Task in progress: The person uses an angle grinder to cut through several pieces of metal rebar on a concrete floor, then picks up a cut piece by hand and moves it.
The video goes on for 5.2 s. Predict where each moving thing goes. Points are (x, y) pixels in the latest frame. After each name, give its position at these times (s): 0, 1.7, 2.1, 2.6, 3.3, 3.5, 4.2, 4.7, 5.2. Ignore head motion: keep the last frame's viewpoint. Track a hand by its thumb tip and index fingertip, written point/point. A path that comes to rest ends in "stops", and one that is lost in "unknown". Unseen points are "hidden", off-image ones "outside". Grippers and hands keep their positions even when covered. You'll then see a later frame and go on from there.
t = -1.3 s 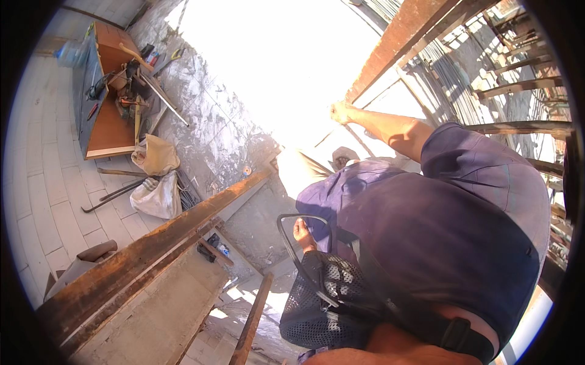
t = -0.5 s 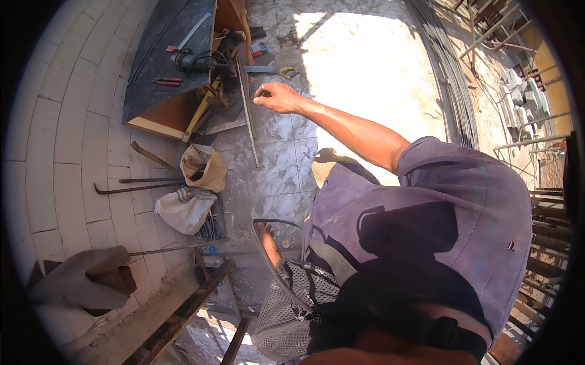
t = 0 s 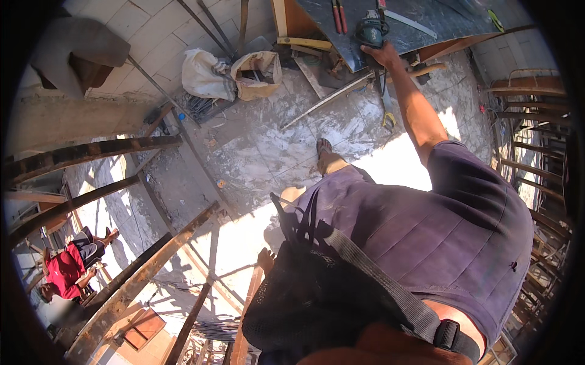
teal angle grinder: (372, 33) (213, 345) (186, 346) (157, 335) (149, 340) (144, 340) (147, 350) (164, 361) (162, 359)
black power cord with plug: hidden (203, 326) (169, 317) (156, 315) (139, 335) (137, 335) (137, 334) (126, 339) (143, 318)
left hand: (264, 247)/(267, 247) (223, 348)/(213, 336) (197, 353)/(185, 340) (160, 342)/(154, 329) (152, 344)/(152, 337) (148, 345)/(150, 339) (153, 356)/(150, 351) (167, 363)/(168, 363) (146, 348)/(147, 347)
right hand: (363, 44)/(388, 40) (213, 324)/(201, 317) (186, 315)/(176, 307) (164, 316)/(160, 313) (140, 338)/(145, 336) (138, 336)/(141, 334) (134, 331)/(136, 327) (120, 333)/(121, 330) (136, 312)/(137, 307)

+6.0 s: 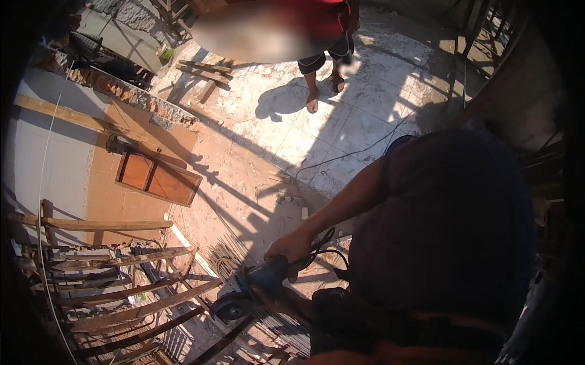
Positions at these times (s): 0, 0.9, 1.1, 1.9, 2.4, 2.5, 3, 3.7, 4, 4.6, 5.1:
teal angle grinder: (256, 283) (275, 255) (233, 227) (184, 247) (172, 247) (179, 253) (178, 245) (187, 239) (201, 224) (224, 214) (242, 221)
black power cord with plug: (324, 245) (289, 255) (283, 252) (226, 291) (178, 293) (168, 307) (192, 294) (201, 220) (203, 218) (207, 213) (223, 213)
long steel rebar rod: hidden hidden hidden hidden hidden hidden hidden (279, 246) (279, 246) (279, 246) (214, 208)
left hand: (242, 274)/(235, 269) (270, 294)/(278, 293) (299, 284)/(305, 280) (241, 326)/(248, 327) (207, 355)/(211, 348) outside (258, 350)/(265, 348) (210, 224)/(234, 226) (199, 223)/(204, 222) (220, 220)/(227, 218) (237, 228)/(242, 227)
right hand: (293, 281)/(274, 266) (305, 238)/(267, 235) (258, 227)/(247, 221) (197, 238)/(185, 237) (179, 240)/(175, 237) (183, 243)/(179, 243) (172, 230)/(175, 246) (179, 224)/(184, 236) (191, 208)/(196, 222) (195, 191)/(193, 184) (209, 193)/(203, 180)

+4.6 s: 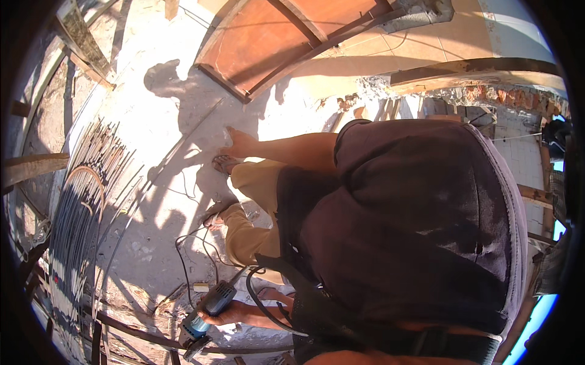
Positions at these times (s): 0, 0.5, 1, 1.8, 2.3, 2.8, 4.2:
teal angle grinder: (205, 315) (171, 248) (151, 245) (146, 251) (155, 266) (153, 269) (177, 191)
black power cord with plug: (185, 260) (174, 199) stops
long steel rebar rod: (146, 187) (166, 154) (157, 152) (140, 167) (140, 168) (130, 188) (126, 210)
left hand: (192, 308)/(191, 297) (159, 248)/(160, 243) (149, 246)/(149, 240) (146, 261)/(145, 252) (148, 268)/(147, 258) (148, 268)/(147, 260) (198, 194)/(186, 193)
right hand: (218, 154)/(230, 128) (205, 114)/(230, 97) (201, 117)/(226, 96) (208, 114)/(224, 96) (208, 113)/(208, 112) (183, 139)/(203, 116) (180, 199)/(179, 194)

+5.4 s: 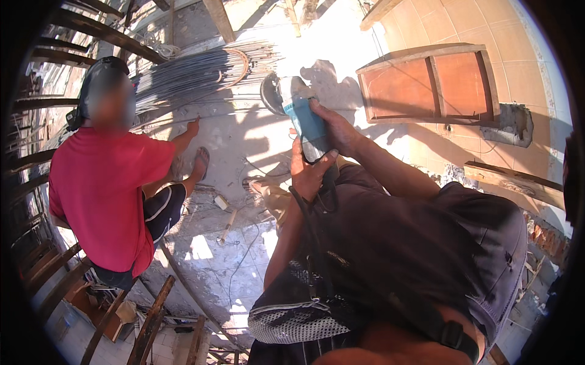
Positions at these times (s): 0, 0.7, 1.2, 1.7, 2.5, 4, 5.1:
teal angle grinder: (306, 120) (245, 151) (269, 138) (266, 137) (239, 145) (245, 152) (242, 151)
long steel rebar rod: (233, 113) (233, 113) (233, 113) (233, 113) (233, 113) (219, 110) (219, 109)
left hand: (335, 157)/(311, 137) (268, 187)/(246, 168) (264, 203)/(249, 179) (186, 190)/(181, 185) (158, 137)/(160, 134) (201, 116)/(202, 117) (205, 114)/(206, 116)
right hand: (313, 101)/(296, 113) (245, 135)/(242, 147) (253, 143)/(266, 131) (252, 145)/(265, 137) (231, 142)/(249, 148) (243, 151)/(251, 152) (215, 116)/(220, 113)

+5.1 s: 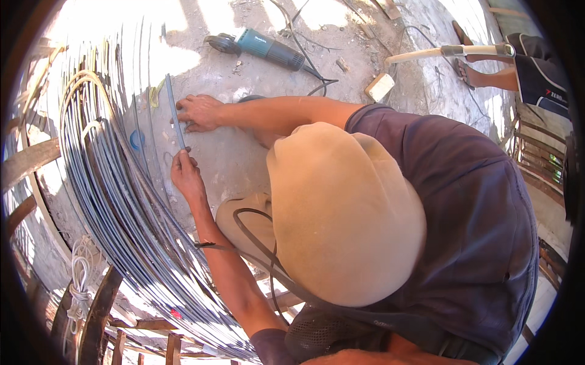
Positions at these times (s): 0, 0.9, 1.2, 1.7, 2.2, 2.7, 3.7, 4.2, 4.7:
black power cord with plug: (292, 26) (292, 26) (292, 26) (292, 26) (292, 26) outside (308, 36) (307, 34) (308, 29)
long steel rebar rod: (177, 128) (176, 133) (177, 135) (176, 135) (178, 122) (194, 107) stops
small white stone shard: (178, 117) (184, 145) (200, 144) (206, 142) (327, 34) hidden hidden hidden hidden
white extension socket: (379, 87) (379, 87) (379, 87) (379, 87) (379, 87) (379, 87) (379, 87) (364, 72) (345, 69)
left hand: (183, 151)/(190, 149) (184, 154)/(188, 148) (185, 154)/(188, 148) (183, 155)/(187, 150) (176, 156)/(176, 152) (230, 103)/(220, 95) (271, 66)/(251, 44) (284, 85)/(285, 59) (326, 81)/(326, 71)
right hand: (188, 130)/(180, 120) (192, 152)/(182, 142) (209, 147)/(199, 140) (215, 151)/(204, 140) (322, 46)/(324, 41) (297, 41)/(290, 28) (338, 61)/(345, 59) (370, 65)/(363, 64) (353, 63)/(336, 56)

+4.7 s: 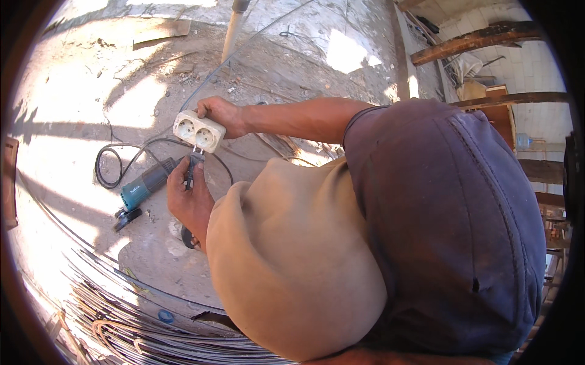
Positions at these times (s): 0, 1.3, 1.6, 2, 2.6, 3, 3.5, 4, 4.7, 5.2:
teal angle grinder: (141, 189) (141, 189) (137, 192) (132, 202) (134, 206) (131, 237) (137, 239) (133, 218) (133, 228) (139, 224)
white extension socket: (198, 131) (216, 82) (240, 96) (240, 96) (240, 96) (240, 96) (240, 96) (240, 96) (240, 96) hidden
left hand: (196, 166)/(188, 158) (203, 168)/(192, 159) (171, 226)/(164, 223) (177, 220)/(158, 223) (180, 201)/(148, 220) (170, 251)/(159, 220) (178, 235)/(171, 222) (181, 203)/(178, 197) (173, 209)/(172, 206) (191, 216)/(186, 226)
right hand: (199, 115)/(184, 126) (197, 105)/(198, 87) (157, 196)/(143, 174) (149, 221)/(143, 196) (141, 215)/(142, 217) (136, 243)/(140, 233) (119, 218)/(136, 239) (117, 191)/(131, 214) (113, 208)/(128, 225) (150, 234)/(143, 220)

